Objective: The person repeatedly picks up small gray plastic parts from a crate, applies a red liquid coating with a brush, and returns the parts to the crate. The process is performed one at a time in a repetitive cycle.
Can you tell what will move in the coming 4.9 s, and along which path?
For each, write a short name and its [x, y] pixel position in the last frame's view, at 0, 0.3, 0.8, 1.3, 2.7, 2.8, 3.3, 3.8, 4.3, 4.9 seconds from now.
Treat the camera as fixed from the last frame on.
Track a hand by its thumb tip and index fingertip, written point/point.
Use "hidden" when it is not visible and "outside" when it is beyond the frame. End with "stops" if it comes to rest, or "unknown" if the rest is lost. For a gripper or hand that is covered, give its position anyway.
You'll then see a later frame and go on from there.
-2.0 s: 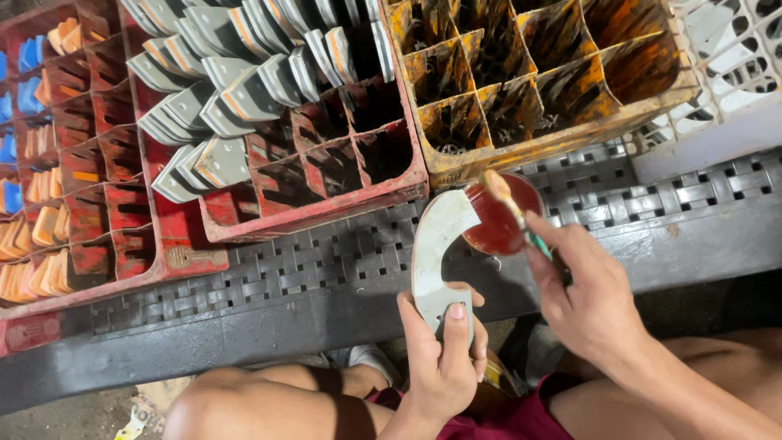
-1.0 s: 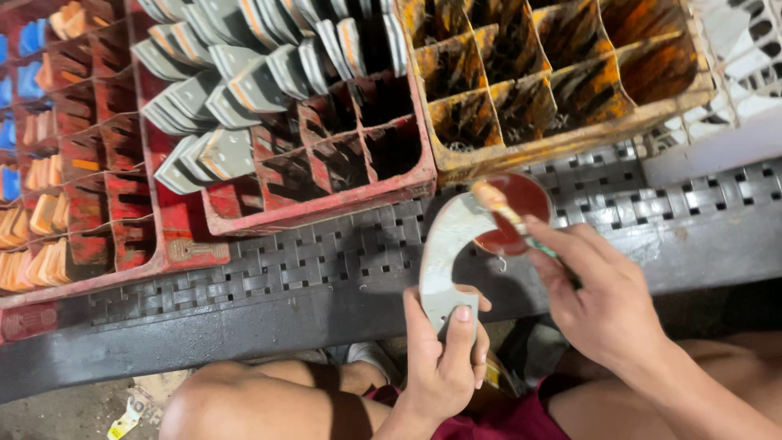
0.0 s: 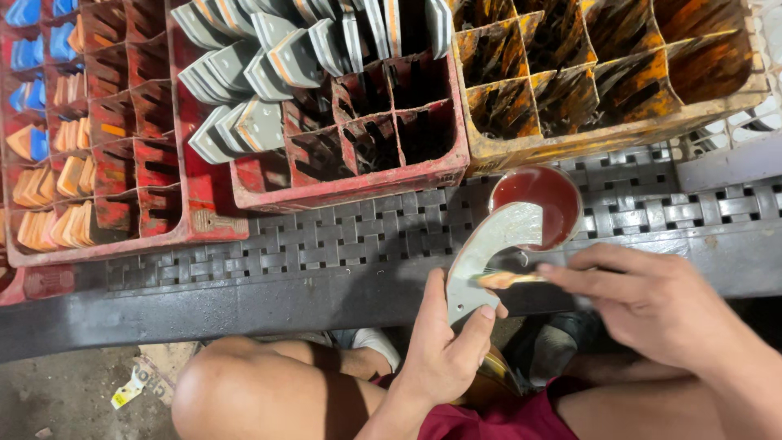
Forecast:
curved gray plastic part: [470, 258] [471, 254] [463, 252] [462, 241] [512, 264] [515, 273] [519, 291] [494, 254] [489, 252] [487, 247]
green-handled brush: [533, 277] [514, 276] [524, 251] [489, 276] [606, 230] [621, 224] [605, 218] [553, 265] [518, 280] [531, 265]
left hand: [489, 309]/[480, 289] [488, 309]/[478, 288] [483, 307]/[473, 288] [485, 302]/[471, 283] [433, 293]/[460, 263] [432, 292]/[463, 265] [435, 294]/[468, 274] [427, 289]/[447, 246] [425, 289]/[442, 246] [420, 282]/[439, 242]
right hand: [600, 296]/[550, 271] [584, 297]/[534, 272] [565, 283]/[534, 251] [528, 291]/[510, 254] [649, 254]/[632, 234] [654, 246]/[643, 237] [640, 250]/[622, 221] [587, 290]/[565, 259] [568, 301]/[538, 269] [578, 292]/[547, 262]

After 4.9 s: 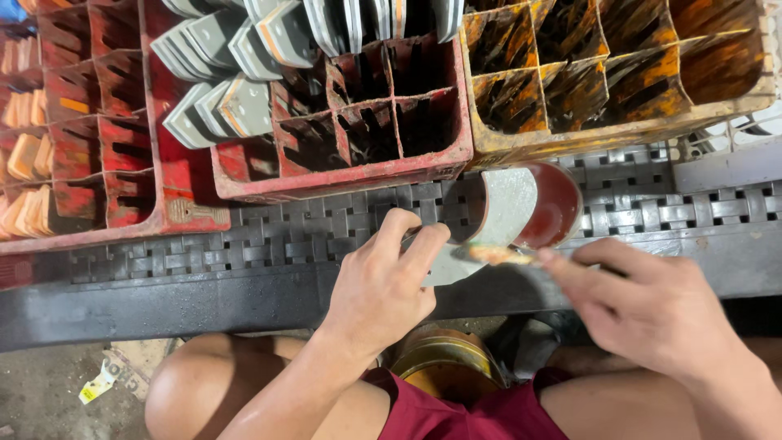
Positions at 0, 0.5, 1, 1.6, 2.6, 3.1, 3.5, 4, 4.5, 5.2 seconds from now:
curved gray plastic part: [489, 240] [487, 241] [369, 231] [295, 130] [293, 90] hidden hidden hidden [276, 88] [276, 88]
curved gray plastic part: hidden hidden hidden hidden hidden hidden hidden outside outside [377, 230]
green-handled brush: [533, 259] [622, 192] [709, 174] [656, 183] [631, 203] [623, 228] [605, 198] [646, 182] [650, 209] [589, 213]
left hand: [417, 275]/[439, 234] [410, 272]/[434, 233] [303, 308]/[303, 243] [324, 191]/[292, 197] [311, 123]/[296, 87] outside outside outside [359, 24]/outside [366, 289]/[348, 245]
right hand: [580, 288]/[550, 257] [634, 230]/[632, 202] [718, 208]/[720, 173] [673, 213]/[669, 180] [659, 226]/[656, 195] [667, 280]/[651, 228] [652, 238]/[613, 214] [682, 225]/[652, 200] [673, 243]/[649, 203] [615, 240]/[607, 210]

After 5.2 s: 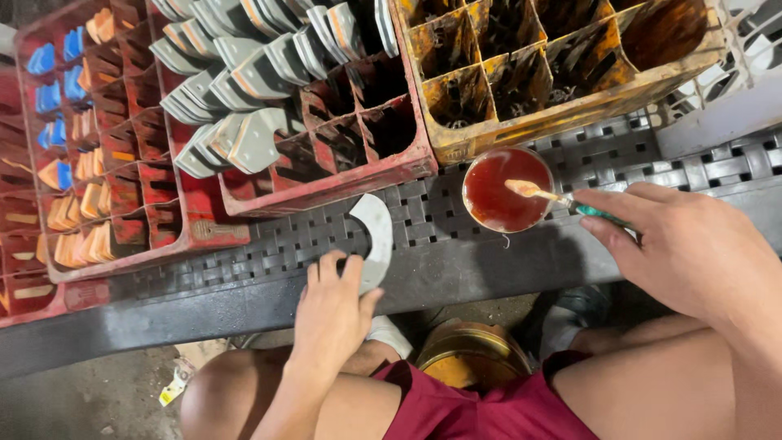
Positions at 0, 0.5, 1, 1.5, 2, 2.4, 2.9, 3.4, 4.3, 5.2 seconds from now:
curved gray plastic part: [378, 242] [331, 246] [358, 253] [374, 258] [362, 245] [447, 238] [461, 237] [460, 235] [435, 231] [467, 243]
green-handled brush: [565, 202] [561, 199] [546, 213] [532, 246] [628, 225] [554, 223] [530, 223] [501, 249] [550, 192] [513, 251]
left hand: [374, 296]/[354, 258] [344, 283]/[323, 278] [358, 293]/[343, 293] [372, 293]/[357, 296] [364, 284]/[359, 283] [460, 289]/[461, 284] [479, 291]/[479, 283] [479, 294]/[477, 280] [459, 288]/[459, 279] [476, 298]/[477, 287]
right hand: [592, 224]/[583, 196] [579, 218]/[573, 191] [574, 236]/[564, 205] [554, 277]/[548, 250] [674, 254]/[620, 245] [566, 250]/[569, 226] [549, 256]/[542, 231] [531, 262]/[532, 238] [558, 226]/[565, 202] [568, 270]/[534, 241]

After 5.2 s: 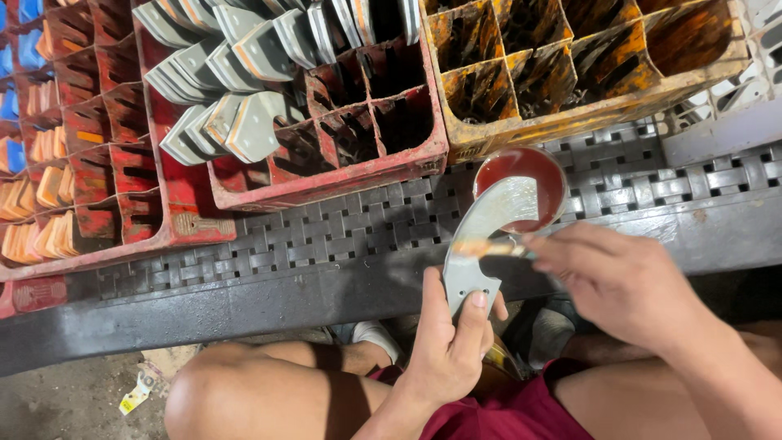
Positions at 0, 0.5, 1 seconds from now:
curved gray plastic part: [468, 240] [456, 236] [447, 236]
green-handled brush: [513, 249] [494, 254] [516, 223]
right hand: [567, 270]/[536, 240] [547, 277]/[526, 255] [535, 250]/[537, 217]

